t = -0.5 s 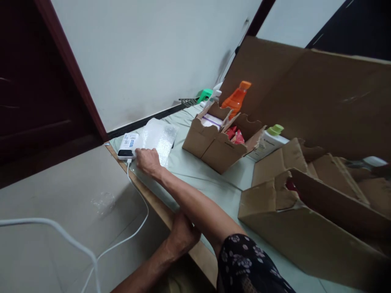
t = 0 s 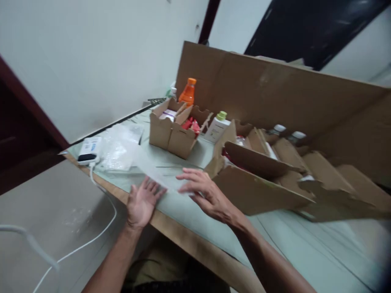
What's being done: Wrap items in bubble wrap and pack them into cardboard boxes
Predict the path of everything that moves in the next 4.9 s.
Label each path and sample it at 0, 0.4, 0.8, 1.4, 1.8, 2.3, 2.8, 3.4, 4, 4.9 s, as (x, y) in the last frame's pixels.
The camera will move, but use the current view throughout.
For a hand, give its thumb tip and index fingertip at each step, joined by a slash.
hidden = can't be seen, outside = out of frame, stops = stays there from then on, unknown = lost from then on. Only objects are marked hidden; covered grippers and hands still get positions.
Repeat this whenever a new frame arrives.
bubble wrap strip: (158, 173) (215, 221) (231, 229) (231, 229) (224, 227) (234, 247) (194, 236) (190, 200) (189, 202) (188, 198)
left hand: (135, 181)/(154, 176) (191, 202)/(179, 190) (201, 192)/(188, 171) (208, 191)/(199, 173) (177, 202)/(172, 198) (181, 188)/(176, 172) (181, 191)/(189, 180) (174, 212)/(171, 193) (169, 230)/(178, 218) (176, 200)/(175, 191)
right hand: (188, 191)/(177, 194) (274, 256)/(254, 255) (292, 238)/(283, 222) (267, 227)/(262, 211) (253, 237)/(251, 234) outside/(256, 281) (183, 281)/(175, 292) (208, 243)/(198, 239) (187, 230)/(180, 224) (184, 222)/(181, 209)

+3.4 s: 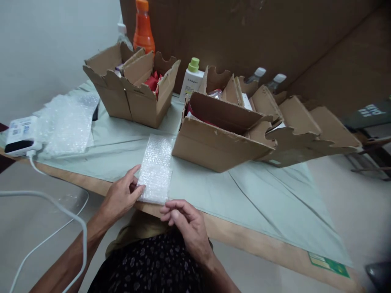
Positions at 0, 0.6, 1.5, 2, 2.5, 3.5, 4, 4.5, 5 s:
bubble wrap strip: (156, 169) (152, 172) (154, 167) (149, 179) (178, 204) (269, 99) (225, 120) (223, 130) (220, 149)
left hand: (143, 183)/(141, 166) (136, 201)/(144, 189) (145, 171)/(144, 162) (152, 189)/(154, 181) (171, 210)/(176, 207) (218, 145)/(220, 136) (218, 145)/(220, 137) (217, 143)/(219, 135) (192, 142)/(179, 116)
right hand: (172, 206)/(164, 205) (158, 197)/(151, 194) (155, 190)/(151, 179) (158, 188)/(152, 182) (178, 215)/(175, 196) (258, 114)/(254, 111) (227, 125)/(226, 122) unknown

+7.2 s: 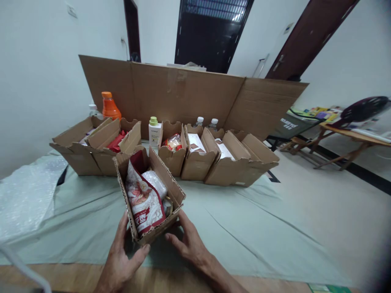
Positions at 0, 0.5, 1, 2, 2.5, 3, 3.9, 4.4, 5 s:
cardboard box with white and maroon pouch: (148, 197) (142, 183) (143, 179) (144, 143) stops
cardboard box with red snack bags: (115, 145) (115, 145) (115, 145) (115, 145) (112, 142) (102, 194) (166, 184) stops
left hand: (144, 239)/(130, 212) (133, 215)/(127, 211) (131, 210)/(129, 201) (116, 217)/(118, 207) (103, 222)/(107, 214) (52, 237)/(51, 220) (141, 207)/(131, 192) (139, 208)/(133, 199) (140, 209)/(134, 200)
right hand: (166, 236)/(167, 206) (154, 232)/(163, 194) (150, 231)/(162, 196) (152, 204)/(143, 195) (114, 148)/(114, 142) (137, 209)/(130, 206) (190, 206)/(190, 193) (219, 171)/(215, 158) (201, 146)/(191, 144)

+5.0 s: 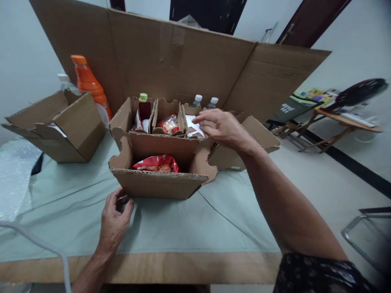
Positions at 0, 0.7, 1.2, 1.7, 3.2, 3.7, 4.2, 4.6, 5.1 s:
cardboard box with red snack bags: (161, 169) (161, 170) (158, 170) hidden (176, 165) stops
bubble wrap strip: (13, 177) (13, 177) (13, 177) (13, 177) (13, 177) (5, 185) (10, 188) (106, 268) (163, 280)
right hand: (200, 128)/(188, 126) (181, 132)/(173, 135) (202, 189)/(197, 183) (215, 177)/(212, 170) (176, 212)/(177, 213) (22, 211)/(3, 216) (2, 196)/outside outside outside

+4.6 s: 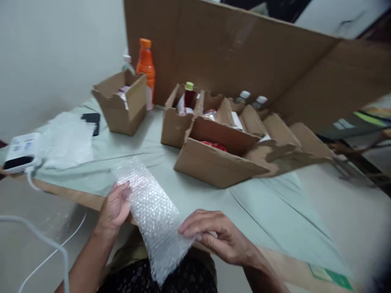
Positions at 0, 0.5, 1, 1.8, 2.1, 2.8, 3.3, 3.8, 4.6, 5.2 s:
bubble wrap strip: (153, 218) (199, 245) (195, 217) (196, 211) (196, 209) (199, 206) (200, 198) (197, 223) (241, 210) (240, 181)
left hand: (128, 178)/(131, 179) (201, 203)/(197, 187) (184, 236)/(180, 205) (184, 236)/(190, 214) (181, 222)/(185, 208) (187, 213)/(193, 203) (187, 210)/(183, 200) (198, 220)/(196, 212) (200, 205)/(196, 182) (199, 167)/(208, 152)
right hand: (193, 236)/(181, 241) outside (214, 227)/(208, 220) (202, 247)/(196, 238) (210, 240)/(210, 225) (209, 223)/(206, 212) (207, 210)/(203, 201) (213, 240)/(214, 207) (264, 215)/(260, 205) (225, 152)/(226, 155)

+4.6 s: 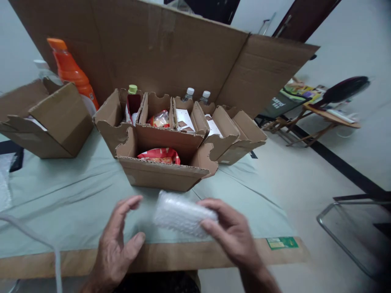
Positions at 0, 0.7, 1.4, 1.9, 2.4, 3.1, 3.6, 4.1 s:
cardboard box with red snack bags: (164, 161) (164, 160) (167, 162) (119, 175) (102, 200) (75, 164) (59, 163) (72, 131)
bubble wrap strip: (185, 216) (187, 183) (189, 158) (189, 158) (189, 158) (189, 158) (189, 158) hidden
left hand: (143, 226)/(139, 198) (138, 181)/(136, 165) (145, 177)/(135, 158) (91, 214)/(77, 190) (67, 205)/(64, 181) (55, 173)/(64, 161) (66, 202)/(65, 193) (71, 162)/(63, 166)
right hand: (201, 218)/(198, 207) (176, 153)/(176, 156) (191, 186)/(193, 175) (160, 212)/(163, 196) (146, 252)/(150, 216) (115, 208)/(118, 175) (107, 211)/(104, 179) (118, 201)/(110, 186)

